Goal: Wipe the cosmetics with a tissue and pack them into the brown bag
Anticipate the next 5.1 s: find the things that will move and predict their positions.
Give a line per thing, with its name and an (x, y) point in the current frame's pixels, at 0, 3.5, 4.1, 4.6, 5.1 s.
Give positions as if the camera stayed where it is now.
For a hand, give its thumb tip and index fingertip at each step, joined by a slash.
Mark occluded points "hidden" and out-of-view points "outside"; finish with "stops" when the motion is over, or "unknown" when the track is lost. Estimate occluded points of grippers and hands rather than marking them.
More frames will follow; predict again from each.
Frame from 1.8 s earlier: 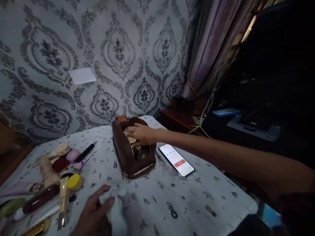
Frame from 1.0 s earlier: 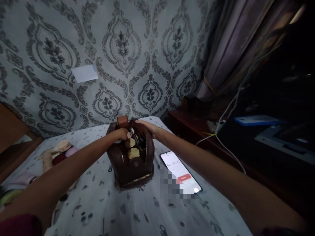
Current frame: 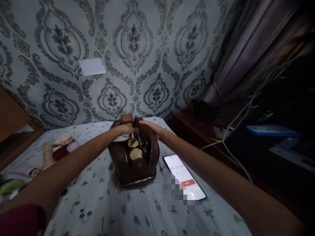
brown leather cosmetic bag: (134, 153) (137, 152) (134, 151) (128, 156) (128, 156)
slim beige tube with gold cap: (58, 179) (58, 179) (58, 179) (58, 179) (52, 184)
left hand: (139, 130)/(135, 133) (136, 137)/(136, 131) (90, 158)/(94, 152) (75, 202)/(83, 196) (53, 198)/(45, 193)
right hand: (139, 123)/(135, 129) (136, 137)/(133, 122) (138, 126)/(136, 121) (70, 205)/(67, 205) (65, 183)/(69, 171)

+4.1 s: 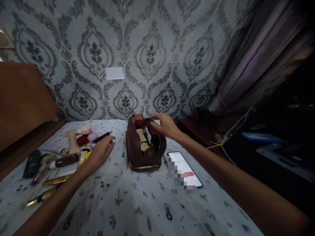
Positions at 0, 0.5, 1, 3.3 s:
slim beige tube with gold cap: (82, 159) (82, 159) (82, 160) (79, 176)
left hand: (114, 142)/(116, 140) (98, 176)/(104, 172) (82, 170)/(77, 166) (72, 169)/(76, 159)
right hand: (152, 123)/(150, 119) (102, 171)/(99, 171) (91, 161)/(93, 153) (75, 173)/(64, 164)

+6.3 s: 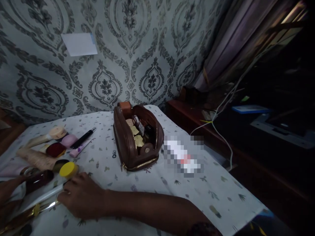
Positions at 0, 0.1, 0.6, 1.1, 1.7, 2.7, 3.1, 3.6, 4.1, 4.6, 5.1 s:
white tissue: hidden hidden hidden outside (52, 219) (72, 221) (72, 200) (92, 206) (80, 222) (72, 219) (61, 229)
dark red bottle with white cap: (35, 182) (35, 182) (35, 182) (81, 170) (96, 177) (99, 184) (94, 186) (100, 174) (97, 176) (94, 188) (93, 194)
right hand: (63, 201)/(65, 199) (64, 201)/(66, 200) (60, 191)/(59, 172) (72, 192)/(79, 173) (75, 212)/(85, 190) (82, 206)/(82, 196) (83, 202)/(73, 192) (91, 187)/(84, 183) (91, 186)/(74, 201) (77, 210)/(74, 202) (82, 207)/(84, 200)

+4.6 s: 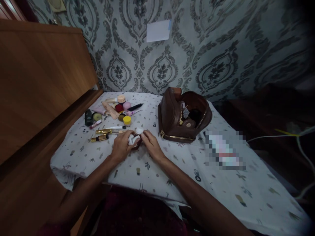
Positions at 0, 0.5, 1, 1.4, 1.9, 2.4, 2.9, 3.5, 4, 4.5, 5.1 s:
white tissue: (133, 139) (127, 141) (133, 141) (123, 147) (131, 141) (126, 149) (134, 157) (130, 148) (128, 142) (133, 143) (136, 157)
dark red bottle with white cap: (138, 138) (137, 141) (140, 140) (135, 143) (136, 145) (134, 147) (137, 145) (137, 147) (132, 152) (135, 152) (143, 150)
left hand: (138, 138)/(136, 135) (131, 140)/(129, 133) (138, 142)/(139, 134) (122, 147)/(129, 140) (131, 148)/(137, 141) (122, 152)/(127, 148) (127, 156)/(135, 156) (128, 151)/(131, 151) (129, 143)/(127, 147) (132, 148)/(131, 151) (129, 155)/(133, 155)
right hand: (140, 133)/(135, 132) (141, 135)/(140, 134) (143, 134)/(141, 133) (142, 135)/(141, 130) (139, 140)/(138, 137) (138, 142)/(136, 136) (139, 140)/(137, 135) (138, 141)/(135, 136) (135, 151)/(130, 142) (141, 151)/(138, 144) (148, 145)/(150, 143)

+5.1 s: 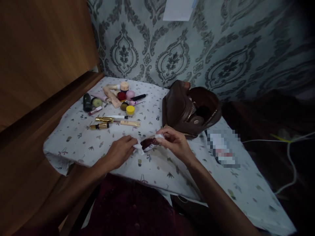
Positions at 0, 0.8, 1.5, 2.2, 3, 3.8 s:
white tissue: (138, 148) (142, 148) (180, 137) (190, 147) stops
dark red bottle with white cap: (150, 142) (154, 153) (220, 125) (215, 109) (200, 119) hidden
left hand: (131, 146)/(136, 146) (135, 147)/(145, 146) (175, 134)/(184, 135) (180, 140)/(194, 129) (180, 141)/(193, 129) (178, 141)/(193, 128)
right hand: (156, 138)/(157, 136) (163, 154)/(160, 150) (250, 115)/(242, 114) (221, 98)/(221, 99) (205, 117)/(205, 115) unknown

